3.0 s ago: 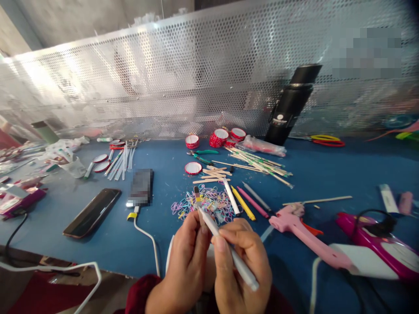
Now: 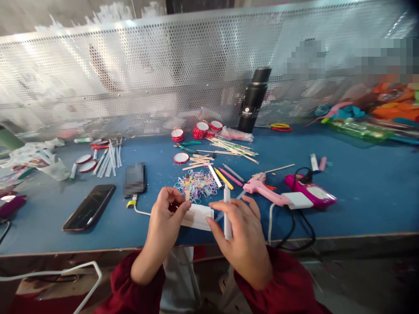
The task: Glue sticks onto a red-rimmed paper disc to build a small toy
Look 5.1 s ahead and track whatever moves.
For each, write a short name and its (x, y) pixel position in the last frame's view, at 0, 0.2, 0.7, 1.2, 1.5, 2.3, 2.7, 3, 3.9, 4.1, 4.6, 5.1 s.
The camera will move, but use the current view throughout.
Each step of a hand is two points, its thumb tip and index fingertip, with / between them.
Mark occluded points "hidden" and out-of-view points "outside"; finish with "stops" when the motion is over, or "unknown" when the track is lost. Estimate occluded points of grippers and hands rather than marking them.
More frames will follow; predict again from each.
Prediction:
light gray marker: (227, 212) (230, 212) (228, 210) (231, 191) (215, 185) (235, 181) (231, 195) (239, 201) (227, 210) (228, 207) (221, 161) (221, 161)
clear marker cap: hidden hidden hidden hidden hidden (191, 194) (199, 194) (193, 190) (200, 202) (198, 197) hidden hidden
left hand: (189, 200)/(182, 199) (191, 199)/(189, 201) (193, 196)/(193, 193) (190, 199)/(192, 193) (190, 199)/(194, 194) (192, 195)/(194, 189) (194, 192)/(193, 192) (187, 188)/(187, 188) (194, 197)/(196, 200) (194, 200)/(196, 193) (201, 205)/(205, 203) (200, 207)/(203, 202)
right hand: (211, 216)/(213, 207) (213, 213)/(215, 207) (217, 220)/(215, 203) (224, 192)/(222, 187) (214, 188)/(207, 185) (223, 187)/(221, 181) (214, 201)/(215, 190) (238, 193)/(226, 190) (226, 205)/(223, 201) (226, 202)/(222, 198) (210, 182)/(209, 177) (210, 183)/(207, 179)

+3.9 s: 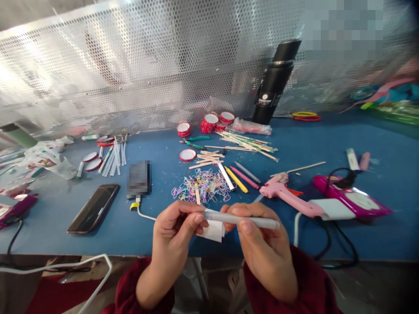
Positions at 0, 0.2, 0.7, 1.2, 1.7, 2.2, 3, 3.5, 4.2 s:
light gray marker: (241, 221) (242, 217) (233, 159) stops
pink marker: (244, 178) (244, 178) (244, 178) (244, 178) (244, 178) (244, 178) (244, 177) (243, 169) (230, 197)
clear marker cap: (208, 215) (206, 206) hidden hidden hidden hidden hidden hidden hidden
clear marker cap: hidden hidden hidden (216, 185) (207, 200) (208, 205) (213, 198) (207, 193) (198, 189)
left hand: (201, 209)/(204, 211) (202, 210)/(203, 200) (210, 213)/(215, 210) (208, 214)/(212, 209) (204, 207)/(207, 201) (208, 206)/(207, 203) (210, 199)/(218, 195) (205, 192)/(204, 191) (194, 184)/(198, 186)
right hand: (241, 219)/(237, 215) (241, 216)/(237, 211) (221, 185)/(219, 179) (220, 186)/(216, 182) (210, 204)/(211, 207) (235, 202)/(232, 200) (248, 181)/(254, 185) (249, 175)/(251, 175) (239, 201)/(238, 196)

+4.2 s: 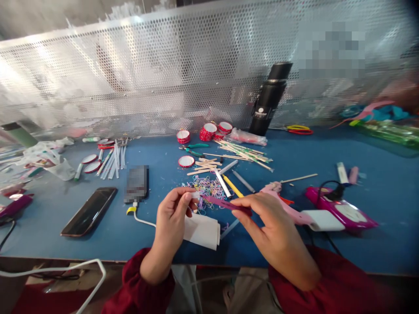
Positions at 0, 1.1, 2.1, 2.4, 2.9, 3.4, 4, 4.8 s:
pink marker: (225, 204) (241, 181) (249, 179) stops
yellow marker: (233, 187) (233, 187) (233, 187) (233, 187) (232, 185) (239, 189) (226, 207) (222, 217)
clear marker cap: (195, 195) (217, 168) hidden hidden hidden hidden hidden hidden
black marker cap: hidden (202, 155) (202, 155) (211, 180) (209, 208) (195, 197) (198, 199) (201, 206)
left hand: (191, 190)/(195, 192) (198, 203)/(186, 177) (213, 217)/(217, 210) (204, 208)/(200, 191) (204, 209)/(207, 209) (190, 195)/(189, 193) (193, 195)/(193, 194) (195, 201)/(195, 197)
right hand: (234, 208)/(233, 204) (243, 188)/(243, 186) (221, 159)/(221, 158) (212, 181)/(211, 178) (239, 192)/(240, 194) (248, 196)/(245, 191) (239, 211)/(231, 206) (240, 226)/(229, 221)

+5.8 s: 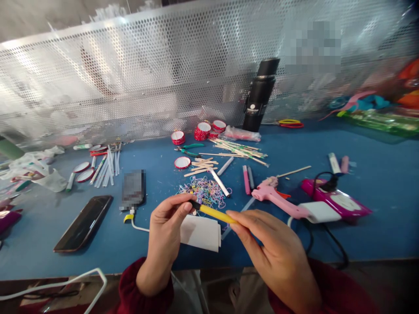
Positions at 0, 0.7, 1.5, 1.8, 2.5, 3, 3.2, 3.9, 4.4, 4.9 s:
yellow marker: (218, 215) (218, 228) (246, 188) (218, 147) (237, 162) (255, 176) (245, 199) (231, 206) (230, 209) (226, 217)
clear marker cap: hidden hidden hidden hidden hidden (235, 179) (223, 198) (206, 201) (213, 207) (212, 212)
black marker cap: (196, 205) (203, 216) (180, 200) (180, 203) (193, 199) (214, 186) stops
left hand: (191, 203)/(188, 196) (198, 212)/(197, 204) (176, 194)/(177, 191) (178, 193)/(184, 194) (195, 202)/(192, 196) (213, 193)/(211, 175) (228, 205)/(227, 196) (202, 202)/(209, 195) (207, 204)/(217, 196) (210, 211)/(205, 199)
right hand: (236, 222)/(228, 214) (232, 233)/(221, 226) (245, 195)/(247, 193) (214, 153)/(217, 157) unknown

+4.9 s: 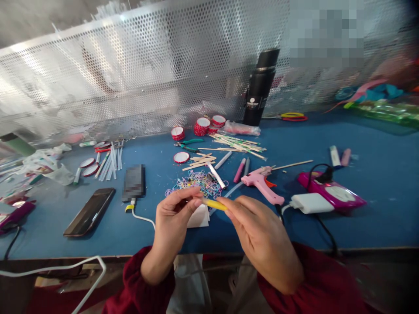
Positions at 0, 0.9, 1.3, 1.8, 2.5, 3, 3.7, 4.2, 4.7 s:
wooden craft stick with colored tip: (187, 193) (187, 193) (187, 193) (187, 193) (190, 182) (197, 210) (178, 192) (163, 199) (177, 193)
yellow marker: (218, 206) (225, 170) stops
pink hot glue gun: (260, 183) (260, 183) (260, 183) (260, 183) (260, 183) (260, 183) (261, 178) (343, 133) (265, 206)
folded white paper: (196, 216) (197, 222) (195, 226) (194, 227) (190, 226) stops
left hand: (202, 199)/(198, 189) (198, 226)/(203, 213) (197, 228)/(200, 215) (185, 214)/(190, 214) (174, 203)/(179, 196) (195, 205)/(196, 208) (172, 189)/(171, 193) (161, 193)/(164, 196) (173, 184)/(174, 190)
right hand: (229, 210)/(216, 199) (200, 189)/(196, 190) (221, 182)/(219, 183) (188, 196)/(192, 197) (198, 191)/(204, 191) (206, 229)/(216, 221) (257, 184)/(269, 173) (343, 134)/(325, 144) (277, 212)/(241, 210)

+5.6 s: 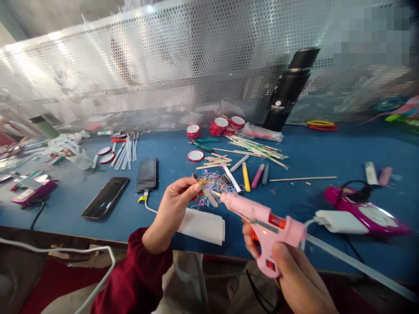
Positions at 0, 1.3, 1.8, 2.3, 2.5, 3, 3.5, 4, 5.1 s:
right hand: (267, 239)/(249, 223) (260, 235)/(247, 226) (260, 236)/(248, 227) (260, 236)/(247, 226) (261, 235)/(246, 227) (263, 237)/(249, 228) (267, 242)/(252, 232) (266, 239)/(252, 226) (265, 239)/(247, 229)

